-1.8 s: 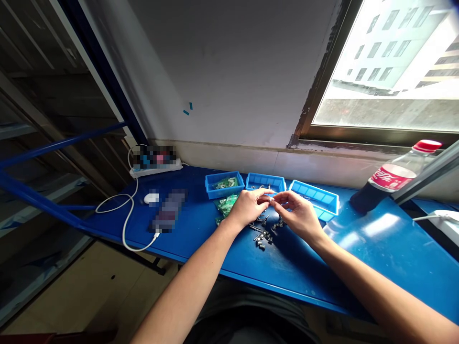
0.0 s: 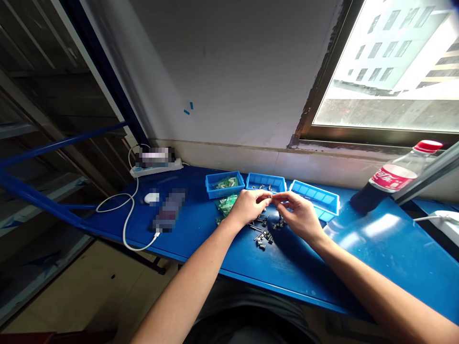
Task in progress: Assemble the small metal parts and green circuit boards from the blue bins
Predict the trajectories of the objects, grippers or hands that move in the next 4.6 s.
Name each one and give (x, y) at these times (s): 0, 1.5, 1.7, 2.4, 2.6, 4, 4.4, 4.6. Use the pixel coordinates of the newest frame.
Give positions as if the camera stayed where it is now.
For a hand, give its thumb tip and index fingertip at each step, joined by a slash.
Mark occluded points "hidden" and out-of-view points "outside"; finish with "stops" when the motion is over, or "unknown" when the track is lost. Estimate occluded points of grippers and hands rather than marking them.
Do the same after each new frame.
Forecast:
left hand: (272, 200)/(277, 198) (273, 211)/(275, 206) (272, 209)/(274, 206) (275, 214)/(274, 211) (276, 214)/(275, 212) (276, 200)/(282, 191) (274, 199)/(280, 197) (271, 200)/(277, 198)

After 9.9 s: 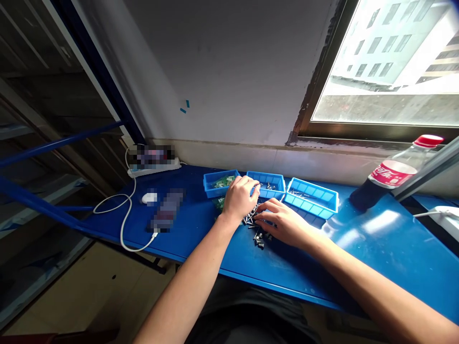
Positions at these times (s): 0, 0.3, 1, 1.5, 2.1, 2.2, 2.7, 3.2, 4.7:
small metal screw assembly: (257, 185) (261, 188) (266, 191) (267, 192) (269, 194) (269, 195) (272, 194) (271, 194) (280, 191)
left hand: (259, 186)/(261, 185) (262, 190)/(265, 191) (267, 194)/(269, 197) (266, 193)/(269, 195) (270, 194)/(275, 194) (270, 194)/(272, 192) (272, 199)/(264, 195) (270, 196)/(267, 181) (268, 210)/(271, 210)
right hand: (258, 224)/(253, 221) (261, 218)/(256, 218) (266, 214)/(262, 222) (269, 209)/(263, 212) (272, 201)/(268, 199) (272, 201)/(268, 200) (274, 197)/(272, 197) (270, 199)/(267, 200) (286, 186)/(280, 191)

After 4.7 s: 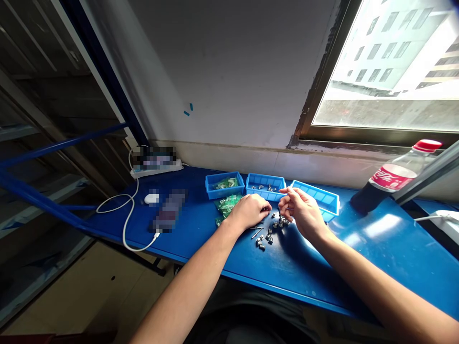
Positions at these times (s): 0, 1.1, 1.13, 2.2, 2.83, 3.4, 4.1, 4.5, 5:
small metal screw assembly: (282, 193) (276, 195) (276, 195) (273, 196) (273, 197) (274, 195) (271, 193) (261, 186) (261, 187)
left hand: (269, 212)/(272, 212) (277, 200)/(278, 192) (277, 199)/(277, 193) (271, 201)/(276, 189) (271, 202)/(277, 198) (272, 200)/(274, 188) (271, 195)/(266, 186) (261, 190)/(265, 183) (261, 188)/(266, 187)
right hand: (287, 188)/(281, 192) (275, 203)/(274, 199) (276, 202)/(273, 199) (274, 202)/(273, 199) (275, 201)/(272, 198) (274, 199)/(276, 199) (275, 198)/(275, 196) (272, 202)/(271, 201) (268, 209)/(265, 207)

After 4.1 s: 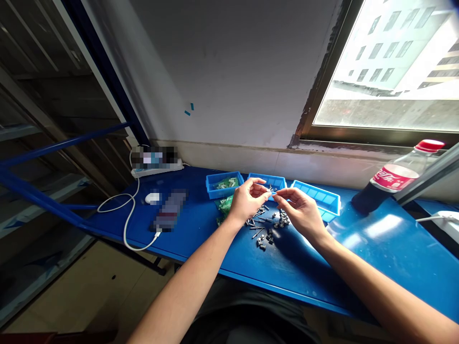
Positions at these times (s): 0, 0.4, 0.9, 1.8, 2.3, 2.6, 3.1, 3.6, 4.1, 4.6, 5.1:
small metal screw assembly: (272, 193) (262, 185) (262, 187) (268, 192) (269, 194) (271, 194) stops
left hand: (272, 195)/(267, 186) (261, 189)/(265, 183) (262, 188)/(267, 187) (268, 196)/(273, 196) (268, 193)/(272, 191) (269, 199)/(277, 195) (272, 199)/(275, 196) (270, 200)/(276, 198) (275, 198)/(275, 203) (273, 199)/(277, 198) (273, 199)/(277, 194)
right hand: (276, 198)/(276, 196) (273, 201)/(272, 201) (269, 209)/(266, 207) (267, 213)/(264, 215) (274, 201)/(268, 198) (275, 200)/(272, 197) (274, 202)/(276, 200) (275, 201)/(275, 196) (277, 199)/(273, 196) (276, 200)/(273, 198) (275, 202)/(273, 196)

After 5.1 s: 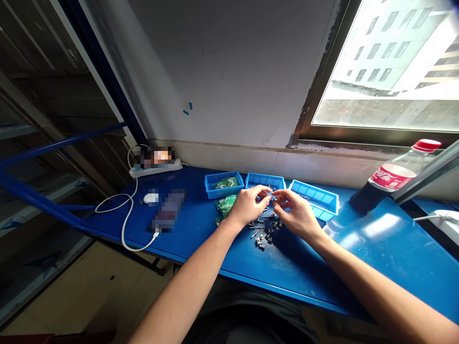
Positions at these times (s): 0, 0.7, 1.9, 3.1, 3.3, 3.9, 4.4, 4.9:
small metal screw assembly: (272, 196) (272, 197) (271, 195) (272, 194) (272, 194) (283, 199) (283, 199) (272, 194)
left hand: (271, 198)/(275, 194) (267, 201)/(274, 199) (268, 202)/(274, 186) (270, 199)/(274, 191) (270, 199)/(272, 186) (277, 210)/(278, 202) (271, 211)/(277, 209) (268, 196)/(273, 194)
right hand: (274, 202)/(272, 196) (272, 201)/(273, 198) (272, 203)/(272, 197) (273, 200)/(277, 194) (274, 200)/(278, 192) (287, 195)/(285, 191) (288, 195)/(287, 191) (276, 202)/(272, 199)

